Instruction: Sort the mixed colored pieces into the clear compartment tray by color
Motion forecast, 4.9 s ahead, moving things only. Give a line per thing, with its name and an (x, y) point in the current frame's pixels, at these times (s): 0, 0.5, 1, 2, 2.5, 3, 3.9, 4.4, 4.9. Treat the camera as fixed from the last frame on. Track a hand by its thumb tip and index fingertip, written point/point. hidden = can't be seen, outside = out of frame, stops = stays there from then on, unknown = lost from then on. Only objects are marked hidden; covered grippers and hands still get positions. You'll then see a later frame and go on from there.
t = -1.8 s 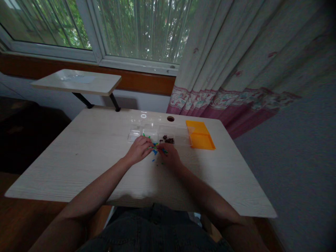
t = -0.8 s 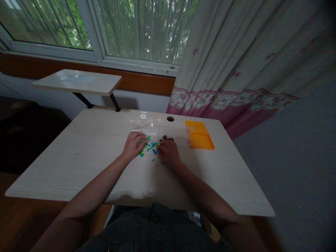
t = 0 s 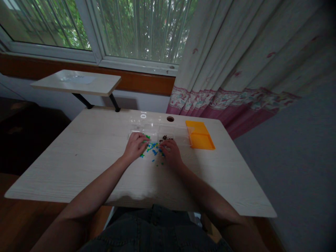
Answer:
small green piece: (159, 146) (156, 146) (149, 142) (143, 137) hidden hidden hidden hidden hidden
small green piece: hidden hidden hidden hidden (159, 145) (155, 146) (149, 140) (148, 140) (145, 137)
left hand: (148, 143)/(149, 140) (155, 150)/(155, 147) (149, 143)/(150, 141) (143, 138)/(142, 138) (147, 142)/(149, 139) (155, 149)/(155, 147) (148, 142)/(148, 140) (147, 142)/(148, 140) (145, 138)/(144, 138)

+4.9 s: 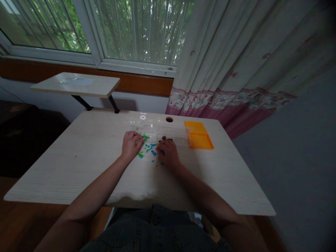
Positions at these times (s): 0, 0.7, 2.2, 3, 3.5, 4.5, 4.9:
small green piece: hidden (156, 146) (148, 142) (144, 140) hidden hidden hidden
small green piece: hidden hidden hidden hidden (161, 146) (153, 146) (148, 142)
left hand: (144, 139)/(143, 139) (155, 151)/(155, 146) (147, 143)/(147, 142) (144, 140)/(143, 140) (145, 141)/(146, 139) (152, 148)/(153, 147) (148, 143)/(147, 142)
right hand: (158, 149)/(156, 149) (157, 147)/(157, 148) (166, 149)/(166, 148) (163, 148)/(163, 148) (162, 146)/(161, 147) (159, 147)/(156, 146) (164, 154)/(162, 153)

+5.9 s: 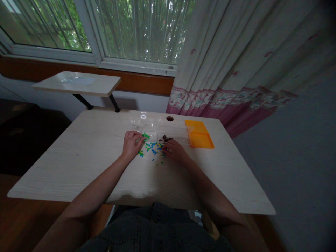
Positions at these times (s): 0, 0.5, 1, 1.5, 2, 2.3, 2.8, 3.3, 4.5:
small green piece: hidden (162, 149) (158, 147) (153, 143) (149, 140) hidden hidden hidden hidden
small green piece: hidden hidden hidden hidden hidden (154, 151) (156, 147) (155, 147) (149, 140)
left hand: (144, 138)/(143, 138) (142, 137)/(142, 138) (157, 154)/(157, 147) (151, 146)/(152, 145) (148, 142)/(149, 141) (148, 142)/(149, 141) (155, 151)/(156, 147) (154, 150)/(156, 147) (148, 142)/(148, 141)
right hand: (163, 150)/(163, 151) (163, 150)/(163, 151) (158, 148)/(158, 150) (160, 147)/(160, 148) (150, 158)/(148, 155) (155, 153)/(155, 153) (157, 147)/(157, 149) (156, 148)/(155, 149) (165, 150)/(163, 149)

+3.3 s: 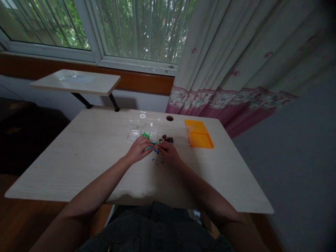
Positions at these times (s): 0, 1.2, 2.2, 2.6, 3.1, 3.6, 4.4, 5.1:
small green piece: (155, 146) (149, 140) (145, 135) hidden hidden hidden hidden hidden
small green piece: hidden hidden (162, 145) (157, 146) (154, 144) (151, 143) (151, 142) (143, 136)
left hand: (154, 150)/(155, 147) (148, 142)/(148, 141) (143, 138)/(146, 134) (155, 150)/(158, 146) (153, 148)/(154, 147) (151, 146)/(152, 144) (151, 145)/(151, 144) (143, 137)/(143, 138)
right hand: (156, 147)/(155, 148) (164, 150)/(163, 149) (162, 146)/(161, 146) (158, 148)/(157, 149) (162, 145)/(159, 145) (163, 148)/(163, 147) stops

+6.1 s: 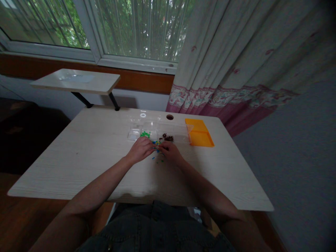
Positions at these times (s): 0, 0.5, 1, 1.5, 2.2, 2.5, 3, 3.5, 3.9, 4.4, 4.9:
small green piece: (162, 161) (162, 161) (162, 160) (161, 152) (162, 144) (159, 145) (157, 147) (149, 139) (145, 136) hidden hidden
tiny green piece: (157, 162) (157, 162) (157, 162) (157, 162) (157, 162) (157, 162) (157, 162) (157, 163) (159, 152) (162, 144) (157, 144)
small green piece: (156, 146) (150, 140) (147, 139) (146, 137) hidden hidden hidden hidden hidden hidden hidden
left hand: (155, 150)/(156, 147) (150, 142)/(149, 142) (147, 139)/(147, 140) (146, 138)/(146, 138) (148, 140)/(151, 136) (155, 146)/(158, 146) (157, 149)/(156, 149) (149, 140)/(147, 140) (145, 136)/(143, 138) (143, 135)/(145, 131) (157, 149)/(156, 144)
right hand: (156, 147)/(157, 149) (165, 148)/(163, 147) (164, 161)/(162, 160) (164, 153)/(163, 153) (163, 145)/(162, 145) (160, 147)/(159, 147) (157, 150)/(157, 148) (159, 164)/(157, 163) (159, 153)/(159, 153) (163, 144)/(163, 145) (158, 145)/(158, 148)

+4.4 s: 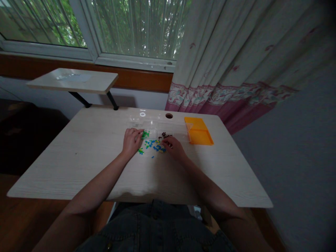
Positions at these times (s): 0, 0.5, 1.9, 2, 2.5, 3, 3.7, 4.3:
tiny green piece: (162, 143) (157, 143) (144, 135) hidden hidden hidden hidden hidden
left hand: (142, 134)/(144, 131) (157, 148)/(155, 143) (144, 135)/(144, 136) (144, 135)/(144, 137) (144, 136)/(144, 136) (144, 135)/(144, 134) (148, 139)/(150, 135) (154, 147)/(157, 144)
right hand: (162, 143)/(162, 144) (157, 144)/(157, 147) (168, 147)/(165, 147) (167, 149)/(165, 149) (164, 150)/(164, 149) (164, 149)/(164, 148) (160, 143)/(161, 145) (157, 145)/(156, 147)

